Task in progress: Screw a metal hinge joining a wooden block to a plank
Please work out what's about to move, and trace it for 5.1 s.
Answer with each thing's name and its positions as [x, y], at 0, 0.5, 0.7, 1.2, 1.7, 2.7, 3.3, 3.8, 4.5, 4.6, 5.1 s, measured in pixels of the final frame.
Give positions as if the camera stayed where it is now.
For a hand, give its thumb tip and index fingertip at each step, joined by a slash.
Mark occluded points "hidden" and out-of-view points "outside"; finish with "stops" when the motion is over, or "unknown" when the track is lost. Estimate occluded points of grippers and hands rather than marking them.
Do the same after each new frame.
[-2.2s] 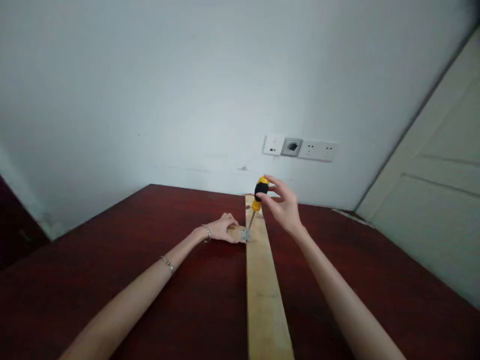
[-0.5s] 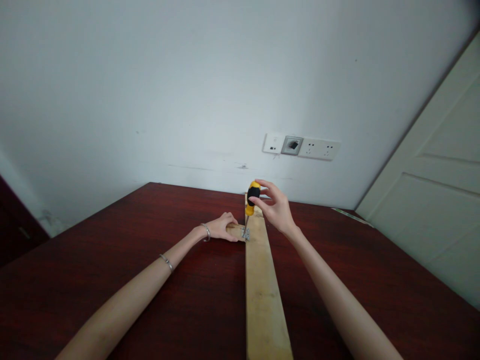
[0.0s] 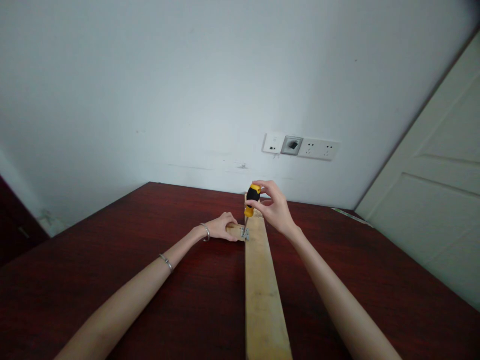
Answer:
right hand: [249, 202]/[252, 185] [254, 198]/[252, 185] [259, 197]/[253, 178] [251, 201]/[251, 187] [249, 202]/[250, 186] [249, 201]/[249, 183] [252, 199]/[251, 185] [249, 200]/[248, 186] stops

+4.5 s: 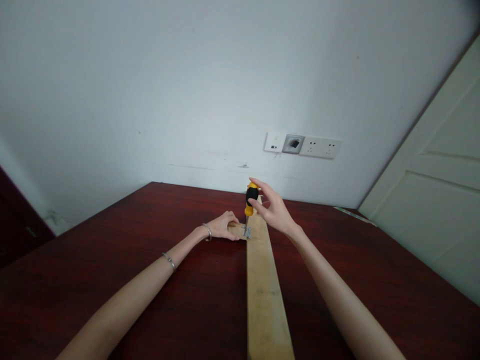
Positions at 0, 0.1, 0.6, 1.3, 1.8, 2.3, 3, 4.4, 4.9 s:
yellow and black screwdriver: [249, 207] [249, 207] [251, 207] [281, 205] [277, 214] [271, 215] [276, 213] [286, 205] [290, 191]
long wooden plank with hinged block: [262, 274] [262, 274] [262, 274] [262, 274] [262, 274] [260, 265] [261, 261] [261, 254] [260, 255]
left hand: [237, 241]/[239, 226] [237, 241]/[239, 226] [238, 241]/[239, 226] [236, 244]/[239, 224] [244, 205]/[244, 206] [253, 208]/[255, 207] unknown
right hand: [252, 201]/[248, 179] [249, 201]/[247, 181] [248, 200]/[250, 182] [277, 182]/[281, 178] [273, 197]/[275, 200] [268, 197]/[270, 198] [272, 195]/[273, 196] [283, 185]/[282, 183] [299, 172]/[301, 170]

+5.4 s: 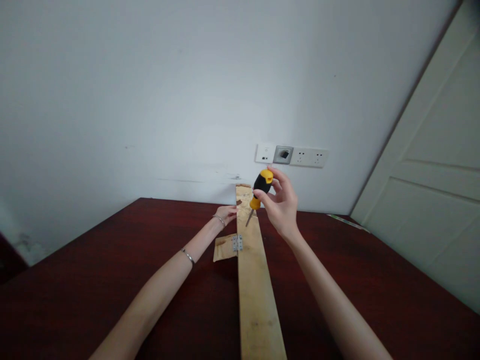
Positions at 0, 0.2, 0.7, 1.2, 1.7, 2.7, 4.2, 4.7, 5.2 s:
yellow and black screwdriver: [258, 196] [255, 196] [255, 201] [251, 204] [248, 205] [248, 207] [247, 210] stops
right hand: [256, 191]/[267, 170] [252, 195]/[260, 173] [254, 197]/[260, 176] [249, 199]/[256, 178] [247, 202]/[252, 180] [249, 201]/[250, 181] [252, 199]/[244, 188] [251, 201]/[245, 187] [248, 200]/[242, 190]

